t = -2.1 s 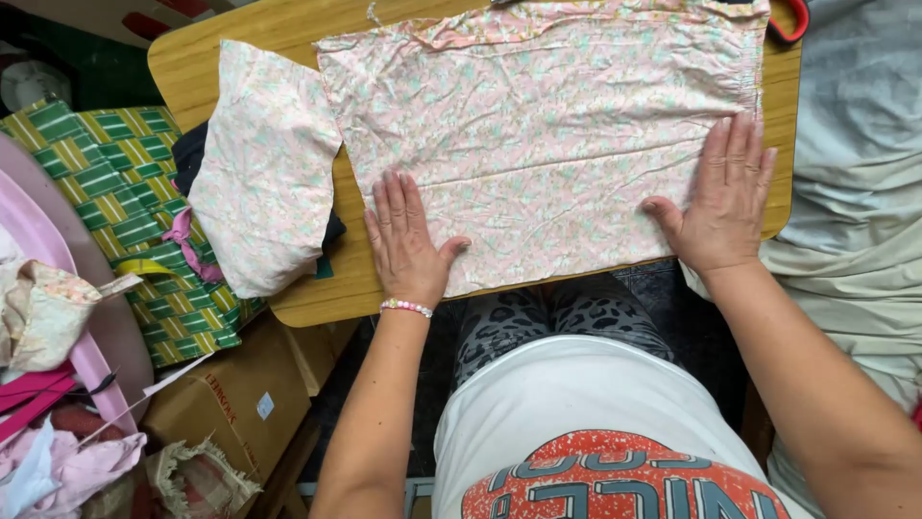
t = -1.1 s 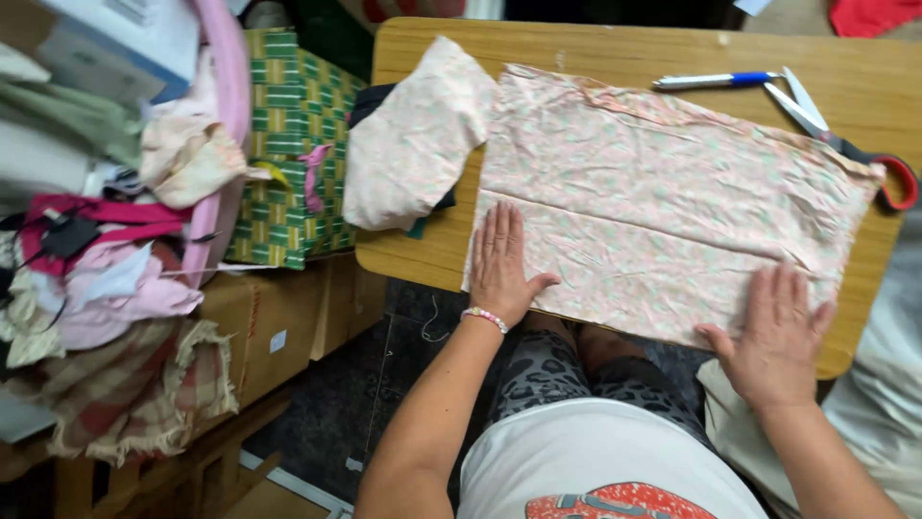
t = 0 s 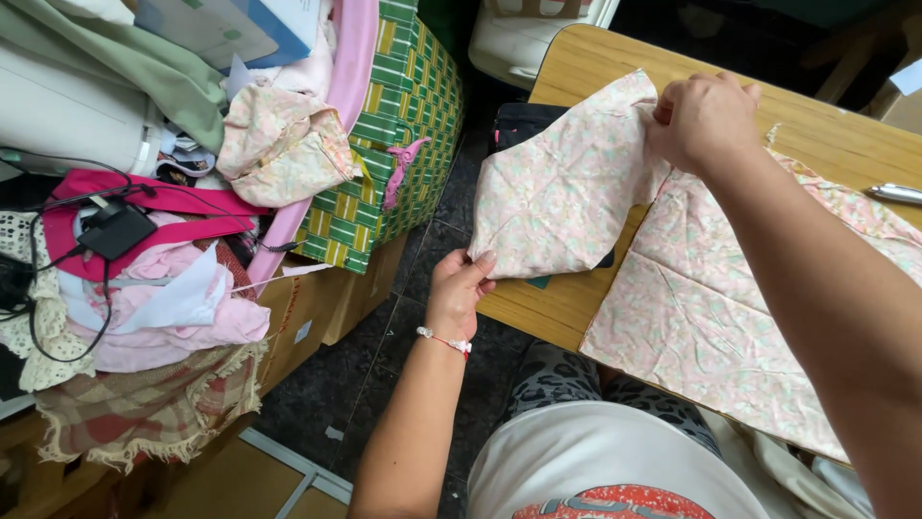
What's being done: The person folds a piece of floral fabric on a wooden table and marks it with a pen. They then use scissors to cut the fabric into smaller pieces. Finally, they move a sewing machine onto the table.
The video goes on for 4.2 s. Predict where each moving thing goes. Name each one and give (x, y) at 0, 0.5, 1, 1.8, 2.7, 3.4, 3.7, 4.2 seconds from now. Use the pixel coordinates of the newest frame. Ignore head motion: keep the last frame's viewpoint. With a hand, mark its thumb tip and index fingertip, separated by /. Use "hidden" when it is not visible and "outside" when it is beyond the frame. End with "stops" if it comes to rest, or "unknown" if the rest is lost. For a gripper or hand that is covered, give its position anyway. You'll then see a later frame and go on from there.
small floral fabric piece: (565, 185) (629, 189) (843, 381) (821, 380) (850, 374) (815, 364) stops
left hand: (494, 254)/(491, 250) (498, 246)/(489, 231) (729, 296)/(695, 308) (706, 314)/(690, 307) (734, 297)/(713, 300) (697, 291)/(688, 289) (697, 290)/(690, 286) (698, 306)/(682, 303)
right hand: (652, 120)/(664, 132) (800, 132)/(815, 131) outside (906, 423)/outside outside (906, 414)/outside (899, 415)/outside (900, 419)/outside

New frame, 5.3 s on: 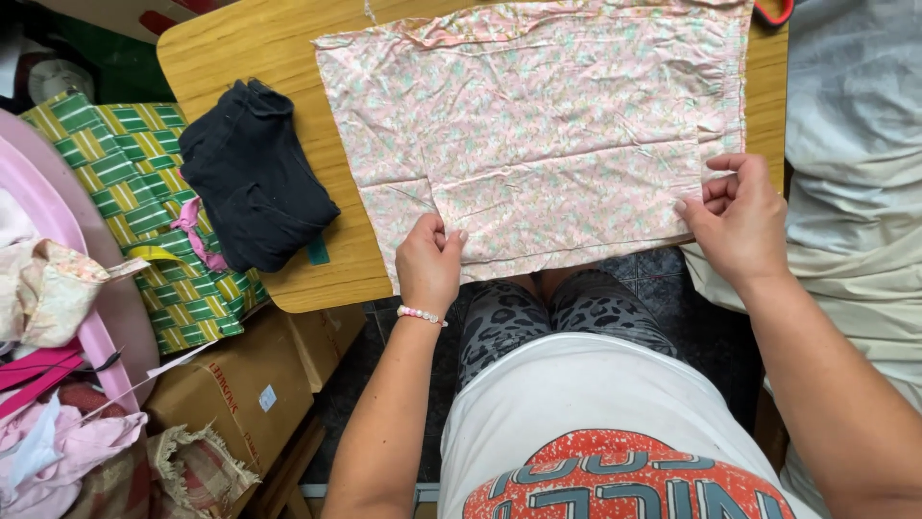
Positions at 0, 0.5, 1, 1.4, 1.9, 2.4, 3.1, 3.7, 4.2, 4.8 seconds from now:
small floral fabric piece: (565, 180) (564, 162) (565, 166) (567, 164) (569, 170) (561, 161) stops
left hand: (460, 232)/(443, 247) (456, 221)/(448, 234) (458, 227)/(440, 246) (464, 229)/(444, 239) (466, 230)/(441, 230) (509, 206)/(507, 183) (552, 192)/(542, 136) (549, 195)/(508, 115) (518, 189)/(460, 100) (499, 217)/(435, 132)
right hand: (681, 204)/(715, 170) (679, 190)/(710, 166) (681, 195)/(711, 164) (680, 196)/(713, 162) (681, 196)/(714, 164) (588, 202)/(593, 168) (567, 184)/(585, 127) (604, 160)/(655, 87) (539, 173)/(565, 94) (528, 189)/(538, 123)

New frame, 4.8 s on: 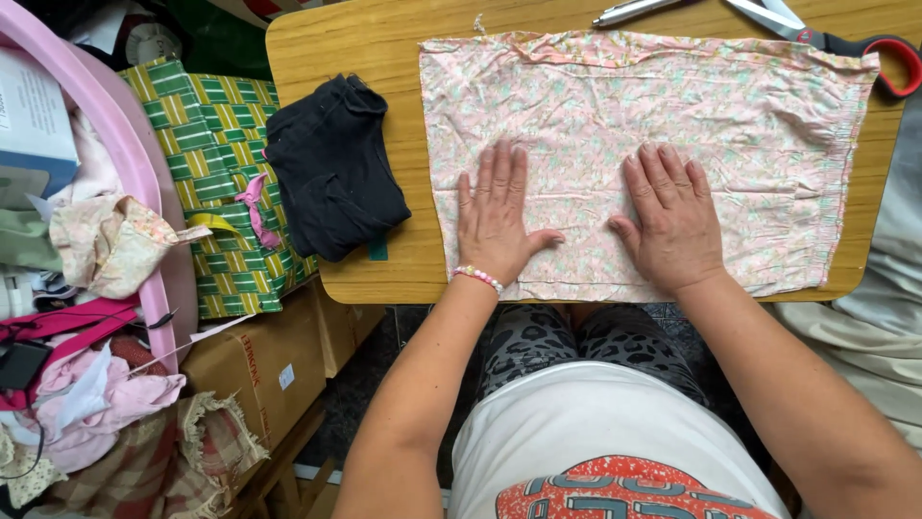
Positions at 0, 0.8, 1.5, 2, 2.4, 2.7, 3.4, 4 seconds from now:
blue and silver pen: (637, 9) (637, 9) (637, 9) (670, 3) outside (846, 251) (835, 328) (855, 330)
left hand: (567, 244)/(521, 152) (614, 260)/(608, 164) (610, 263)/(602, 167) (755, 227)/(783, 208) (762, 234)/(796, 193) (755, 254)/(788, 194) (758, 266)/(781, 179) (759, 267)/(782, 181)
right hand: (605, 222)/(628, 159) (603, 236)/(635, 163) (705, 225)/(777, 150) (694, 8)/(690, 0) (877, 55)/(893, 43) (780, 242)/(804, 227) (782, 310)/(781, 304) (819, 315)/(800, 314)

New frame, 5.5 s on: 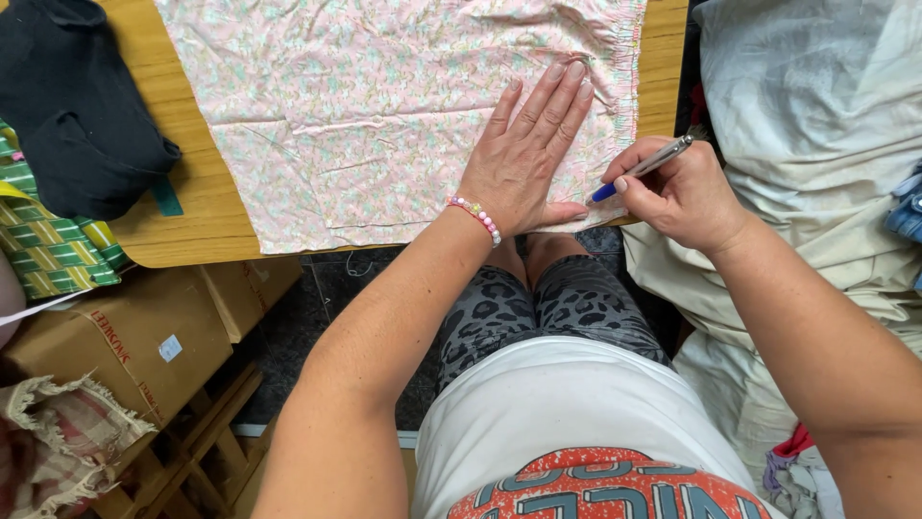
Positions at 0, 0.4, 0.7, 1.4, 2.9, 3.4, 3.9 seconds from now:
blue and silver pen: (641, 169) (642, 160) (642, 75) outside outside outside hidden
scissors with red and black handles: outside outside outside outside (697, 9) (662, 289) (627, 318)
left hand: (590, 214)/(589, 88) (593, 212)/(591, 86) (586, 214)/(588, 89) (585, 225)/(581, 93) (580, 195)/(587, 92) (590, 210)/(589, 90) (569, 207)/(570, 199)
right hand: (620, 180)/(611, 179) (618, 171)/(612, 173) (617, 72)/(604, 53) outside (723, 48)/(698, 67) (623, 348)/(618, 325) (571, 363)/(582, 343)

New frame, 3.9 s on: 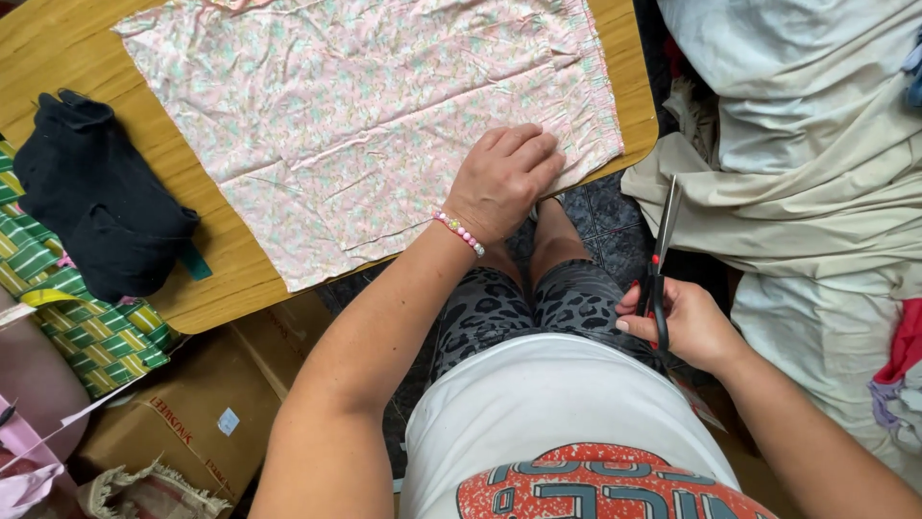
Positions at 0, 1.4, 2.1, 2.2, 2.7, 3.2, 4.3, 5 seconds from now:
scissors with red and black handles: (658, 262) (609, 231) (610, 225) (611, 225) (605, 211) (606, 208) (600, 184) (598, 170)
left hand: (565, 166)/(564, 159) (570, 217)/(581, 174) (570, 231)/(579, 187) (570, 230)/(578, 186) (568, 228)/(579, 186) stops
right hand: (616, 327)/(622, 305) (590, 276)/(603, 283) (597, 271)/(611, 283) (596, 270)/(611, 283) (588, 254)/(603, 268) (588, 251)/(606, 267) (582, 230)/(598, 249) (579, 215)/(599, 240)

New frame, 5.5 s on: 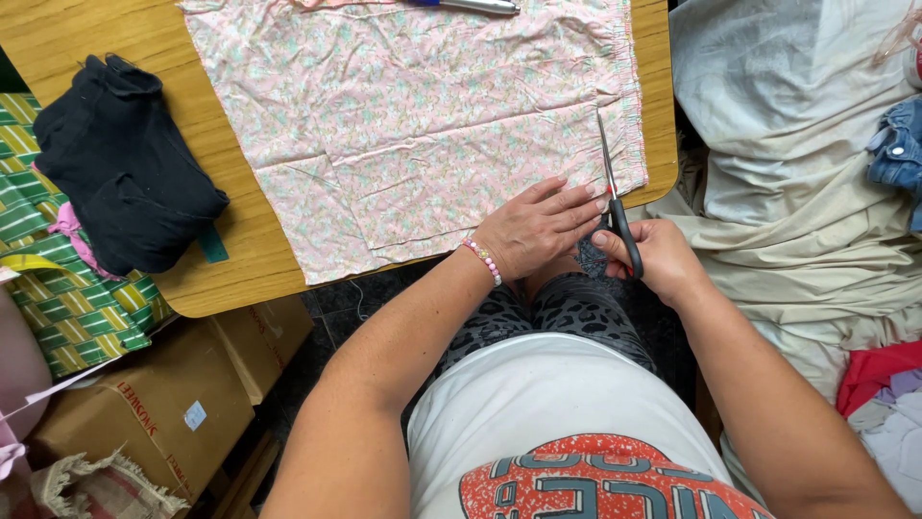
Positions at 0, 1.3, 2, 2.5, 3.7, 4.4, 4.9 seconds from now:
scissors with red and black handles: (612, 193) (610, 168) (610, 156) (610, 149) (608, 131) (607, 125) (653, 141)
left hand: (588, 247)/(604, 217) (585, 237)/(598, 222) (584, 232)/(598, 223) (581, 228)/(597, 222) (580, 229)/(597, 223) (579, 225)/(599, 222) (594, 242)/(591, 210)
right hand: (590, 233)/(611, 262) (584, 205)/(599, 238) (585, 191)/(600, 225) (586, 187)/(602, 223) (581, 171)/(604, 206) (581, 164)/(605, 199) (651, 195)/(682, 212)

